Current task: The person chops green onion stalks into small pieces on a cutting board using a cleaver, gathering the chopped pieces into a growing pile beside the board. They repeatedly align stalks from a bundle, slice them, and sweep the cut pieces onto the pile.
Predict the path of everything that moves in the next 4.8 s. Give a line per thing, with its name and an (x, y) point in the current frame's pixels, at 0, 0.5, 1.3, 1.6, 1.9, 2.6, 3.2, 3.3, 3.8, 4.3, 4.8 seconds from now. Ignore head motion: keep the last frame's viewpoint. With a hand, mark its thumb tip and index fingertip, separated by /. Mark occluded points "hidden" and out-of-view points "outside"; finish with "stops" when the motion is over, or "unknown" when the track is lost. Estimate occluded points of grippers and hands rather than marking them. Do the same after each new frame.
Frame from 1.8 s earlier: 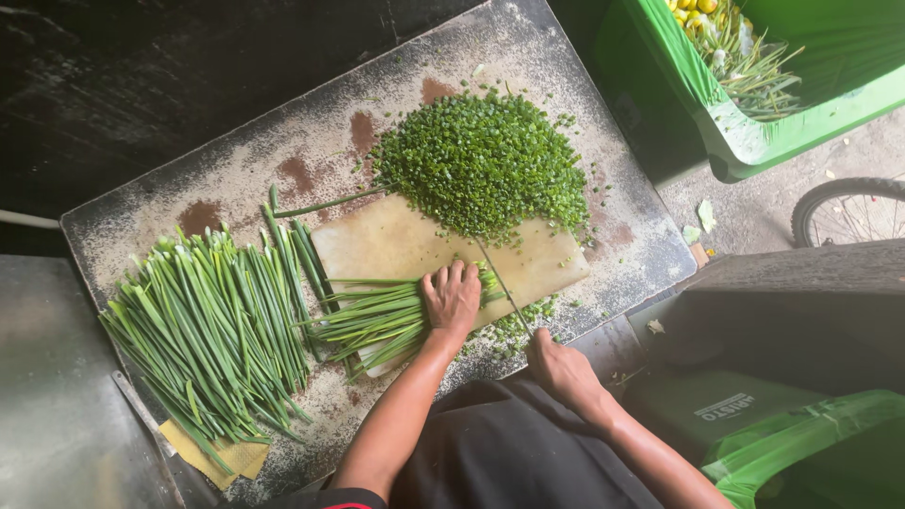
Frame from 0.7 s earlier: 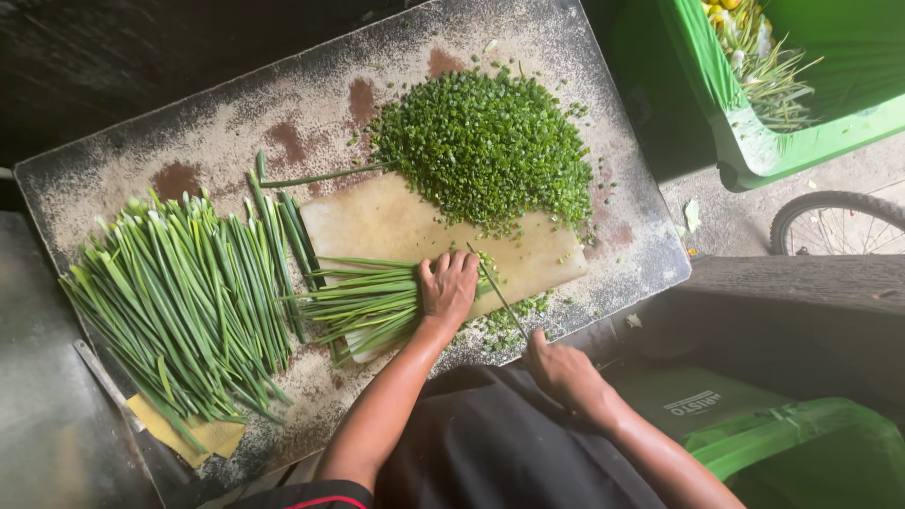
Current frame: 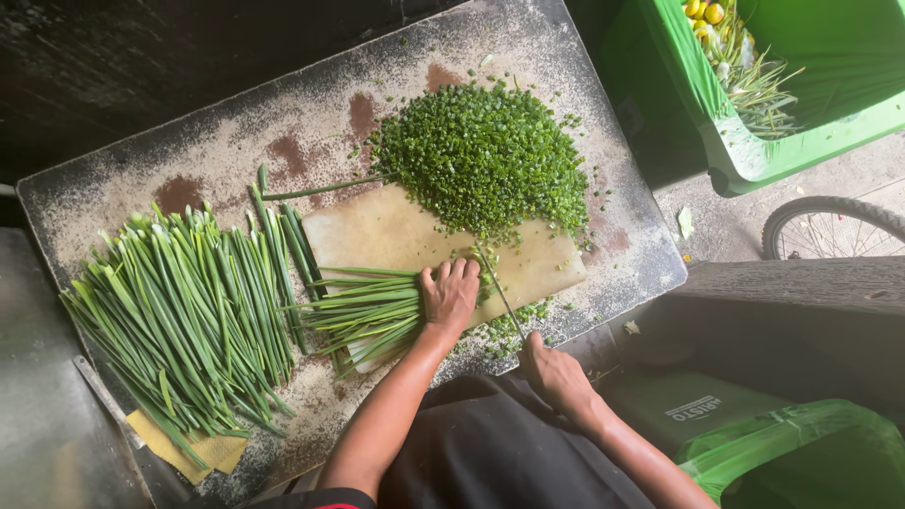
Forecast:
cleaver: (502, 296) (488, 276) (481, 287) (491, 309) (489, 296) (480, 313) (470, 286) (472, 282) (482, 319) (470, 297) (484, 327)
left hand: (471, 277)/(471, 267) (470, 279)/(470, 269) (468, 278)/(467, 268) (467, 276)/(467, 265) (465, 275)/(466, 265) (457, 280)/(458, 271) (460, 278)/(459, 271) (460, 279)/(459, 273) (457, 279)/(457, 273) (453, 285)/(445, 270) (450, 287)/(449, 277)
right hand: (518, 353)/(533, 348) (504, 328)/(518, 328) (502, 346)/(514, 341) (509, 360)/(520, 355) (508, 357)/(522, 351) (497, 370)/(508, 365) (490, 351)/(503, 346) (497, 355)/(508, 355) (491, 367)/(505, 362) (486, 354)/(500, 351) (497, 383)/(508, 375)

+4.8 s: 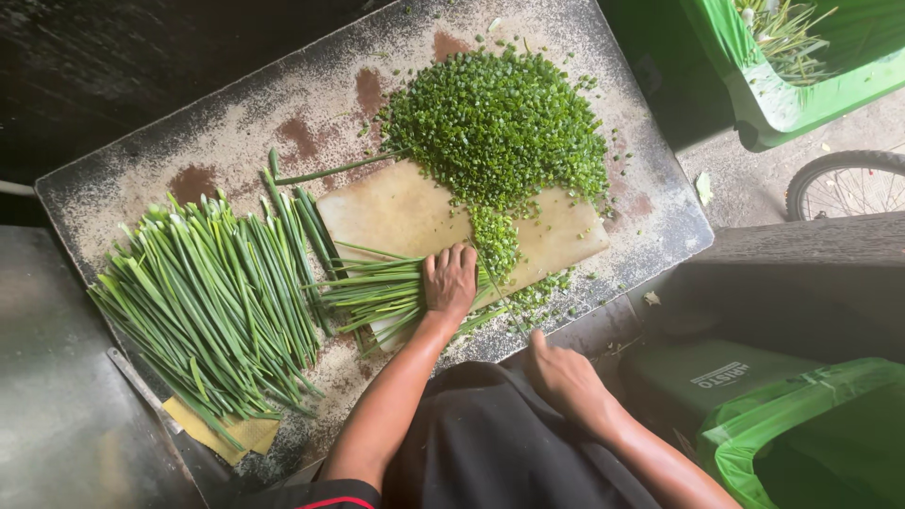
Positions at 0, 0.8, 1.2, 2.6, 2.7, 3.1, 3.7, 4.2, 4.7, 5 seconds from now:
cleaver: (506, 300) (486, 281) (481, 270) (482, 267) (482, 269) (477, 280) (474, 283) (473, 295) (464, 271) (459, 273)
left hand: (470, 261)/(468, 252) (472, 258)/(469, 251) (457, 255)/(454, 247) (449, 243)/(443, 233) (440, 238)/(437, 230) (451, 269)/(448, 261) (455, 271)/(455, 264) (455, 268)/(456, 260) (455, 271)/(455, 263) (452, 265)/(452, 257)
right hand: (522, 354)/(534, 346) (507, 339)/(519, 331) (501, 332)/(513, 330) (492, 329)/(507, 325) (496, 335)/(510, 332) (486, 345)/(500, 341) (485, 348)/(501, 343) (489, 341)/(500, 337) (480, 343)/(496, 340) (473, 343)/(486, 343)

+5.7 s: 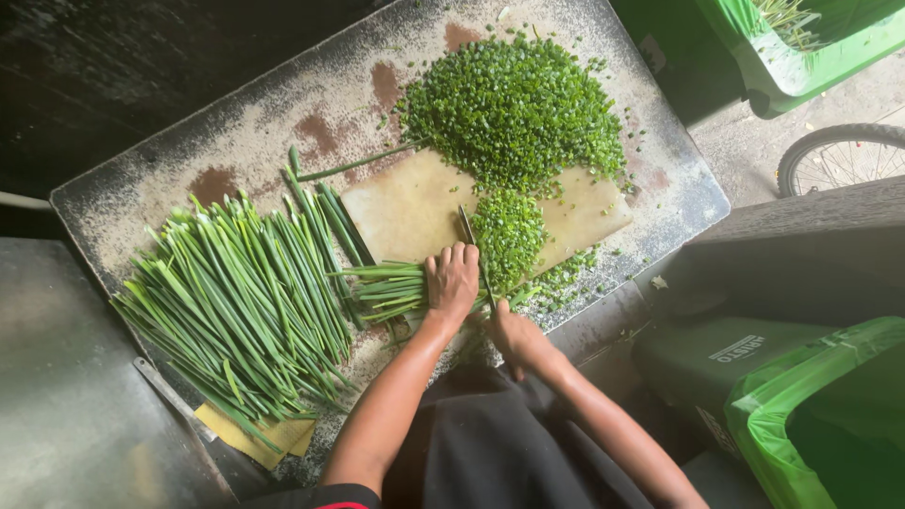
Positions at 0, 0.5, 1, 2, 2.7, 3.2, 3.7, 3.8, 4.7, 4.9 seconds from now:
cleaver: (481, 263) (490, 282) (484, 247) (504, 234) (501, 248) (503, 265) (505, 270) (507, 285) (494, 273) (502, 286)
small bunch of green onion stalks: (414, 287) (417, 285) (416, 285) (439, 277) (444, 274) (441, 279) (440, 281) (440, 280) stops
small heap of chopped green onion: (509, 236) (509, 236) (509, 236) (526, 211) (520, 223) stops
left hand: (470, 259)/(469, 254) (467, 253)/(465, 250) (482, 270)/(457, 237) (498, 275)/(470, 228) (482, 247)/(476, 240) (485, 253)/(482, 245) (482, 249)/(480, 243) (481, 250)/(480, 242) (472, 250)/(472, 243) (474, 251)/(475, 243)
right hand: (501, 333)/(515, 331) (501, 337)/(514, 331) (498, 307)/(512, 304) (533, 291)/(547, 279) (520, 307)/(535, 300) (535, 324)/(544, 322) (527, 325)/(536, 315) (524, 325)/(534, 323) (525, 343)/(538, 333) (515, 334)/(528, 326)

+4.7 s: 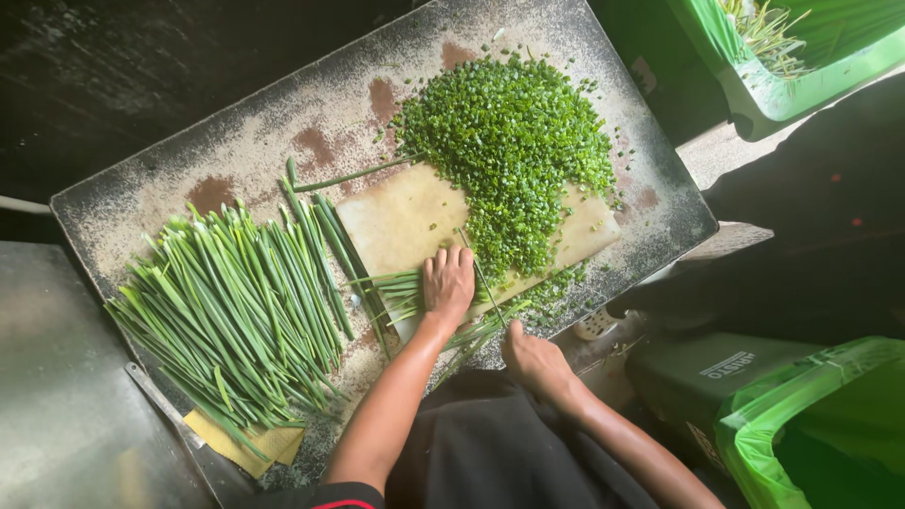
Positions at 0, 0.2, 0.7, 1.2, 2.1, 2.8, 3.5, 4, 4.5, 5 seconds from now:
cleaver: (485, 286) (493, 299) (480, 270) (489, 305) (479, 259) (529, 260) (530, 268) (471, 282) (474, 287) (493, 268)
left hand: (465, 262)/(465, 255) (466, 264)/(467, 256) (466, 265)/(465, 257) (462, 261)/(461, 254) (472, 289)/(447, 247) (456, 315)/(481, 308) (482, 306)/(447, 241) (462, 312)/(424, 246) (462, 301)/(434, 256) (487, 295)/(455, 243)
right hand: (514, 356)/(528, 346) (504, 347)/(517, 339) (499, 342)/(511, 332) (498, 359)/(511, 344) (481, 327)/(493, 319) (512, 317)/(520, 317) (515, 325)/(525, 328) (496, 334)/(511, 326) (499, 345)/(514, 340) (514, 325)/(527, 321)

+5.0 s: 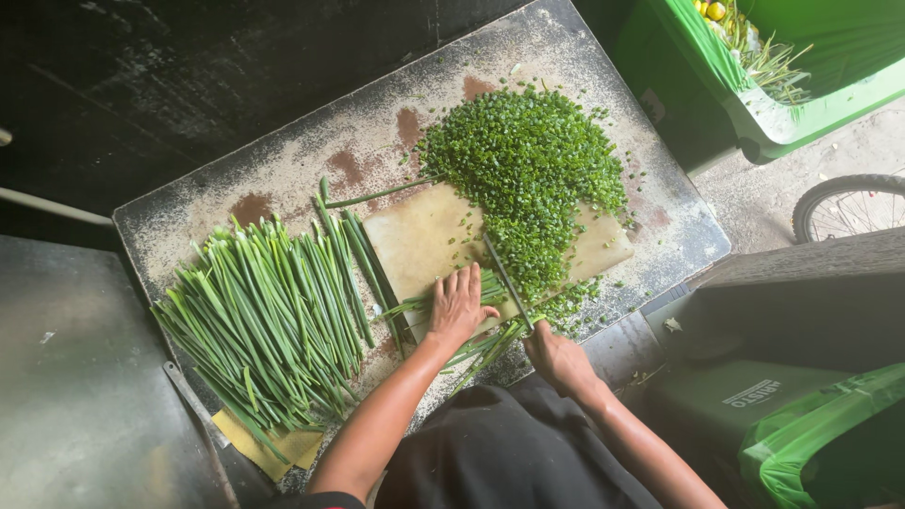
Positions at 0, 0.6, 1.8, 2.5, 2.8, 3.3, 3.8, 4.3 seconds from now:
cleaver: (509, 284) (512, 312) (511, 321) (502, 328) (502, 325) (478, 287) (494, 326) (471, 293)
small bunch of green onion stalks: (455, 296) (450, 302) (450, 302) (444, 306) (443, 304) stops
left hand: (503, 311)/(473, 260) (482, 290)/(485, 279) (484, 281)/(485, 277) (477, 291)/(477, 282) (476, 289)/(476, 282) (476, 287)/(475, 280) (465, 287)/(467, 280) (465, 290)/(465, 284)
right hand: (529, 340)/(542, 337) (531, 367)/(545, 362) (527, 368)/(538, 360) (508, 369)/(525, 361) (510, 366)/(523, 356) (497, 350)/(511, 349) (500, 373)/(515, 368) (499, 361)/(511, 354)

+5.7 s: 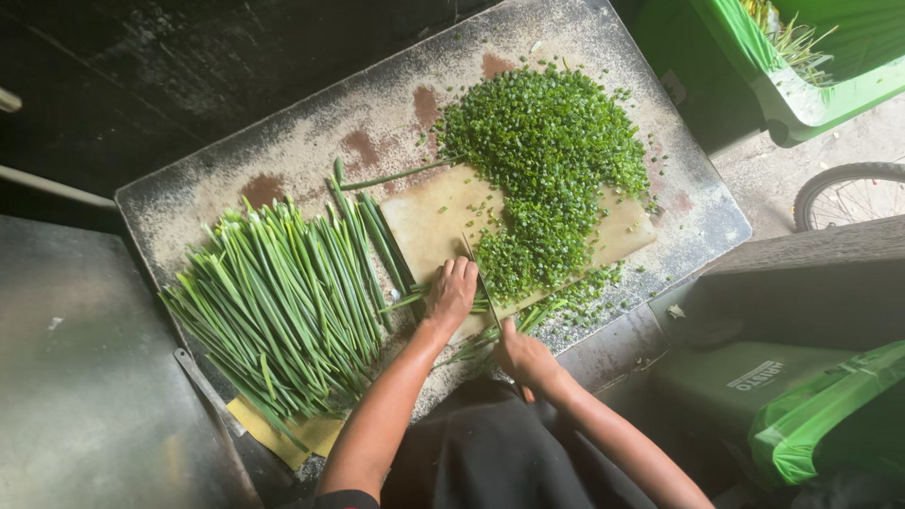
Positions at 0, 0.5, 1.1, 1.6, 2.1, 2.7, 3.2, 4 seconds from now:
cleaver: (485, 288) (486, 286) (471, 287) (512, 249) (502, 218) (510, 225) (515, 218) (514, 234)
small bunch of green onion stalks: (443, 293) (440, 296) (437, 296) (445, 305) (455, 291) (491, 271) stops
small heap of chopped green onion: (526, 253) (526, 253) (526, 253) (555, 244) (553, 206) (560, 185) hidden hidden
left hand: (471, 274)/(472, 270) (468, 269)/(468, 262) (466, 272)/(464, 266) (491, 320)/(466, 274) (462, 303)/(454, 278) (493, 283)/(492, 260) (524, 347)/(511, 317) (504, 349)/(506, 333)
right hand: (509, 345)/(521, 340) (512, 352)/(524, 346) (486, 352)/(503, 346) (526, 303)/(542, 296) (549, 245)/(556, 232) (563, 238)/(559, 226) (569, 247)/(567, 228) (572, 263)/(567, 246)

